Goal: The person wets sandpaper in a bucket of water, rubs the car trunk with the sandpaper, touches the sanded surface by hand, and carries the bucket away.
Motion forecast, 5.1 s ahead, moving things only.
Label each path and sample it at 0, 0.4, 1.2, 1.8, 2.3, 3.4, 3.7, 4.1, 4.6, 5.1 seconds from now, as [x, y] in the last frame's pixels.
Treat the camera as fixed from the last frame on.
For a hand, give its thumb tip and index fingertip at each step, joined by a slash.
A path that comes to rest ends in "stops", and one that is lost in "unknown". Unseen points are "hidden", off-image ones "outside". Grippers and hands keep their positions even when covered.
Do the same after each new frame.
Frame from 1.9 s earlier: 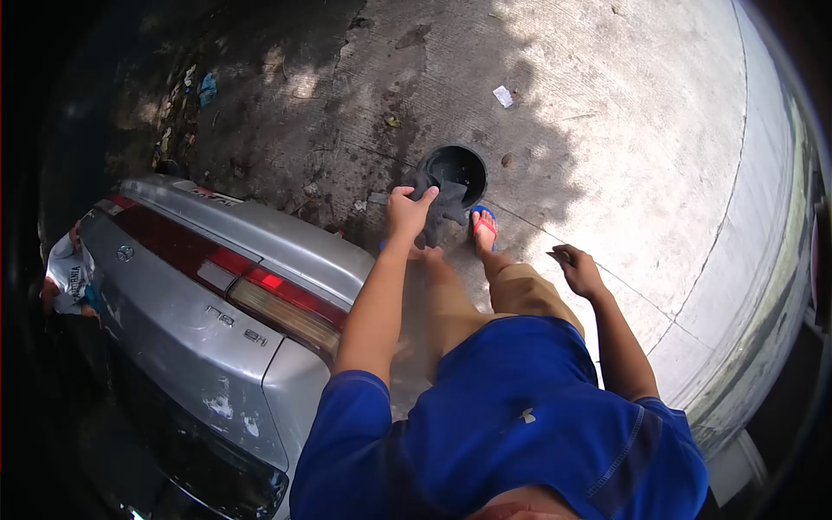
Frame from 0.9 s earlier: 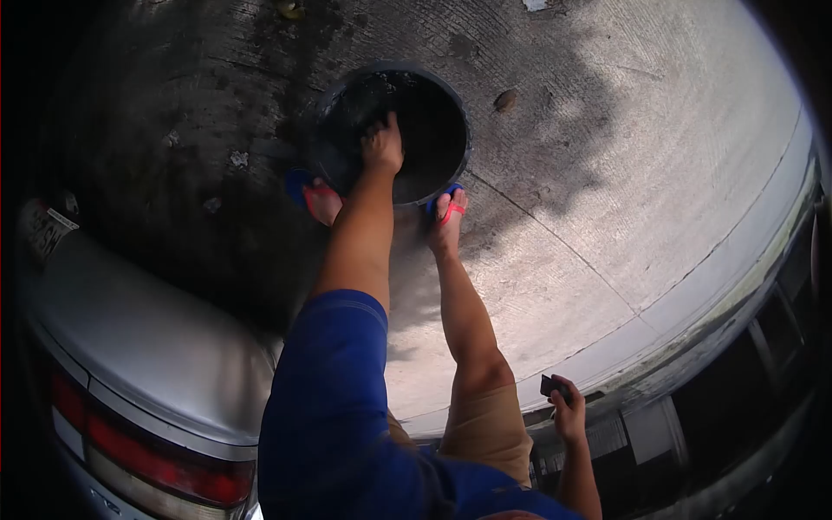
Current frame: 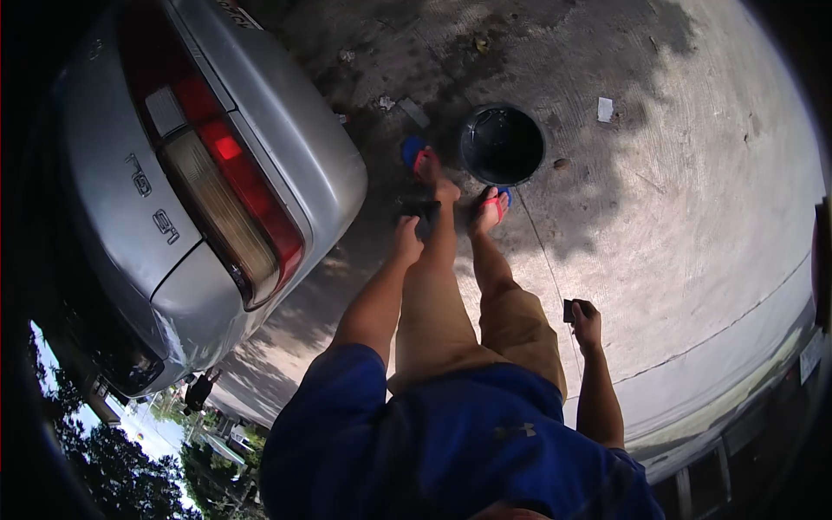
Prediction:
dark gray cloth: [416, 208] [423, 219] [257, 213] [125, 286] [88, 264] hidden hidden hidden hidden hidden
small dark sandpaper sheet: [572, 311] [559, 294] [442, 251] [147, 157] hidden [85, 146] hidden [74, 91] hidden hidden
left hand: [417, 238]/[418, 218] [413, 239]/[410, 221] [250, 212]/[239, 177] [104, 299]/[121, 258] [73, 292]/[89, 236] unknown
right hand: [572, 302]/[570, 300] [559, 289]/[559, 288] [216, 237]/[218, 176] [109, 163]/[139, 113] [117, 246]/[119, 200] [90, 156]/[87, 130] unknown

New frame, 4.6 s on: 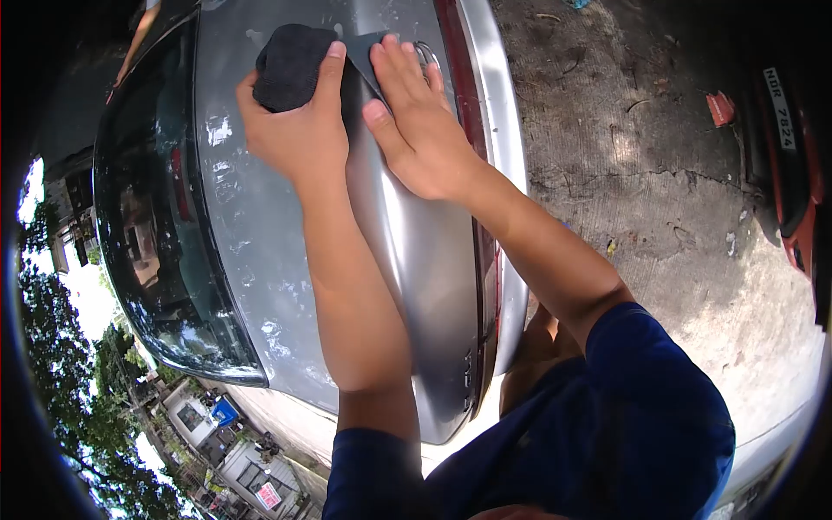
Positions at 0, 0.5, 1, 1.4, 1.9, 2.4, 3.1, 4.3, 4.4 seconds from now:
dark gray cloth: [294, 66] [306, 59] [281, 74] [271, 83] [267, 90] [268, 89] [269, 89] [270, 94] [284, 80]
small dark sandpaper sheet: [369, 62] [389, 80] [373, 22] [366, 6] [346, 65] hidden hidden outside [392, 128]
left hand: [342, 45]/[283, 67] [360, 47]/[286, 63] [333, 43]/[274, 72] [305, 48]/[266, 75] [291, 43]/[257, 69] [288, 53]/[259, 79] [290, 53]/[256, 78] [298, 61]/[239, 95] [306, 64]/[230, 73]
right hand: [369, 110]/[383, 52] [395, 128]/[413, 77] [367, 63]/[386, 10] [347, 37]/outside [356, 116]/[367, 49] outside outside [359, 17]/outside [403, 190]/[399, 117]

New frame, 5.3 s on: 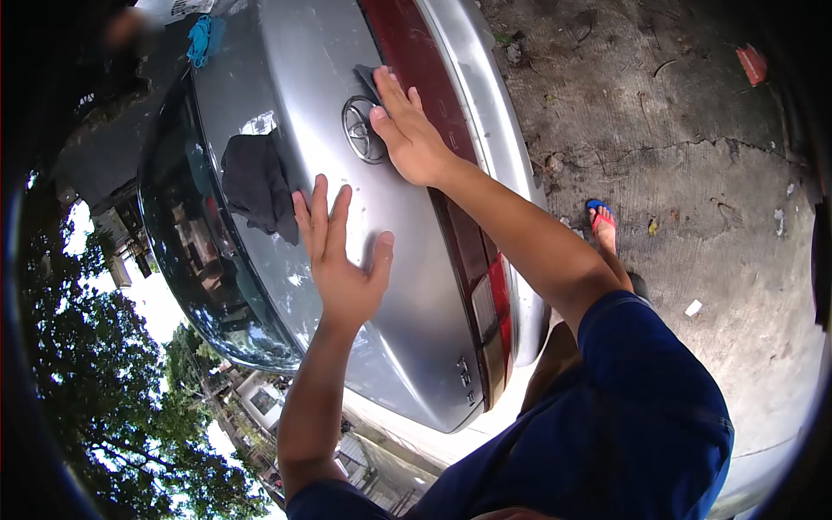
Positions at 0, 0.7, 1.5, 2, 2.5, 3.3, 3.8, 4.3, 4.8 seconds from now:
small dark sandpaper sheet: [370, 82] [384, 45] [392, 213] [392, 236] [316, 106] [352, 38] [322, 27] [311, 65] [327, 159]
left hand: [383, 232]/[349, 186] [382, 231]/[366, 201] [372, 256]/[337, 191] [341, 284]/[318, 202] [350, 277]/[329, 203] [372, 269]/[336, 196] [378, 281]/[337, 207] [373, 273]/[309, 194] [388, 239]/[324, 186]
right hand: [376, 127]/[383, 84] [398, 85]/[393, 47] [401, 253]/[395, 200] [395, 292]/[379, 238] [316, 149]/[318, 100] [335, 85]/[351, 54] [311, 99]/[323, 59] [305, 105]/[314, 59] [354, 193]/[341, 143]

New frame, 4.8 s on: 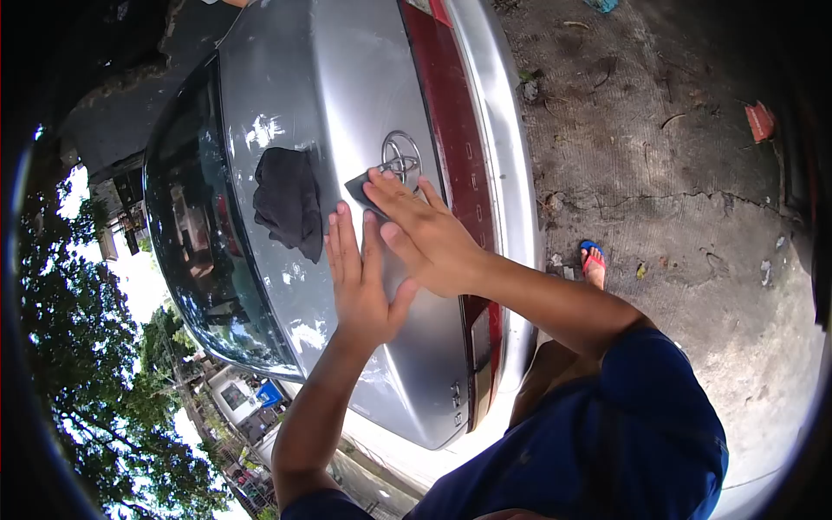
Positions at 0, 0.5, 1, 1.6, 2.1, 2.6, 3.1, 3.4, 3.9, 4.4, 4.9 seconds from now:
small dark sandpaper sheet: [368, 191] [518, 232] [408, 102] [394, 113] [422, 106] [427, 120] [431, 128] [411, 116] [383, 150] [352, 102] [437, 319]
left hand: [415, 274]/[360, 216] [419, 190]/[396, 128] [414, 195]/[373, 138] [437, 204]/[381, 148] [436, 207]/[381, 152] [419, 206]/[349, 141] [413, 207]/[350, 140] unknown
right hand: [391, 229]/[381, 177] [524, 239]/[512, 210] [424, 136]/[394, 105] [428, 149]/[385, 131] [425, 141]/[419, 104] [428, 158]/[421, 123] [433, 161]/[427, 128] [409, 153]/[406, 117] [380, 198]/[375, 150] [346, 148]/[349, 94] [437, 360]/[430, 318]

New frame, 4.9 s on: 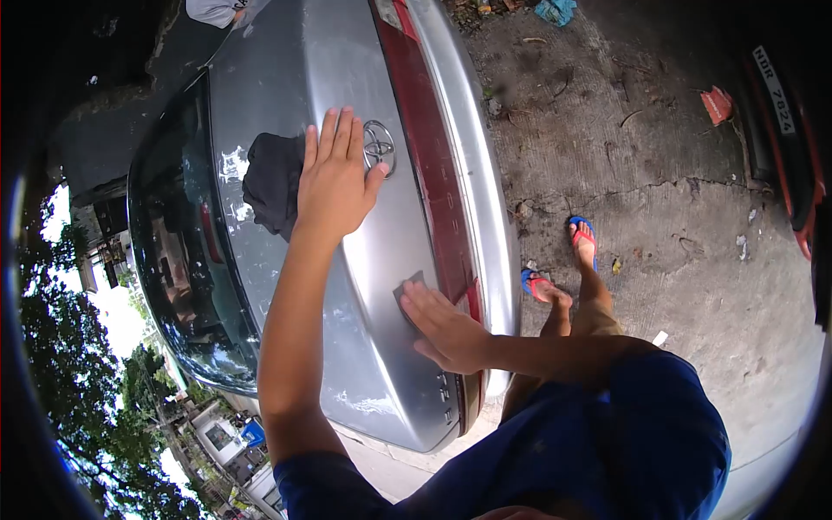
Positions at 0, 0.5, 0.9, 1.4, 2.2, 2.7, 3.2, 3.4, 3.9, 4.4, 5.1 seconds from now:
small dark sandpaper sheet: [412, 296] [414, 132] [409, 137] [434, 351] [423, 377] [361, 271] [319, 244] [382, 428] [543, 482] [698, 399] [676, 211]
left hand: [379, 165]/[354, 116] [410, 280]/[397, 237] [402, 276]/[388, 229] [411, 343]/[403, 300] [396, 416]/[366, 383] [310, 359]/[280, 335] [277, 332]/[251, 320] [280, 335]/[254, 324] [439, 349]/[425, 314] [432, 346]/[417, 301] [387, 322]/[311, 335]
right hand: [415, 340]/[405, 296] [398, 154]/[401, 122] [406, 176]/[400, 140] [432, 385]/[427, 346] [422, 398]/[414, 359] [355, 310]/[365, 255] [315, 278]/[330, 218] [393, 450]/[383, 425] [544, 494]/[539, 463] [708, 415]/[707, 367] [676, 220]/[657, 193]

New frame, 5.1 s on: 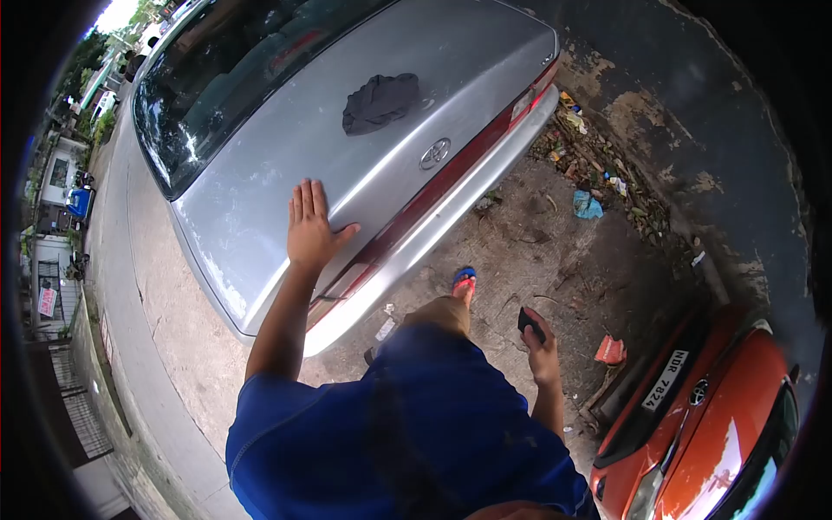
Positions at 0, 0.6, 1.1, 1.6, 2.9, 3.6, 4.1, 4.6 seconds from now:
dark gray cloth: [381, 103] [346, 104] [456, 66] [413, 39] [275, 122] stops
small dark sandpaper sheet: [529, 325] [601, 251] hidden hidden hidden hidden hidden hidden
left hand: [355, 224]/[315, 182] [382, 81]/[337, 71] [485, 61]/[465, 50] [440, 29]/[416, 29] [293, 96]/[265, 100] stops
right hand: [526, 326]/[527, 311] [609, 242]/[599, 245] [580, 118]/[572, 115] [494, 37]/[492, 24] [351, 42]/[352, 30] [346, 51]/[346, 40] [345, 53]/[346, 42] [340, 54]/[338, 42]

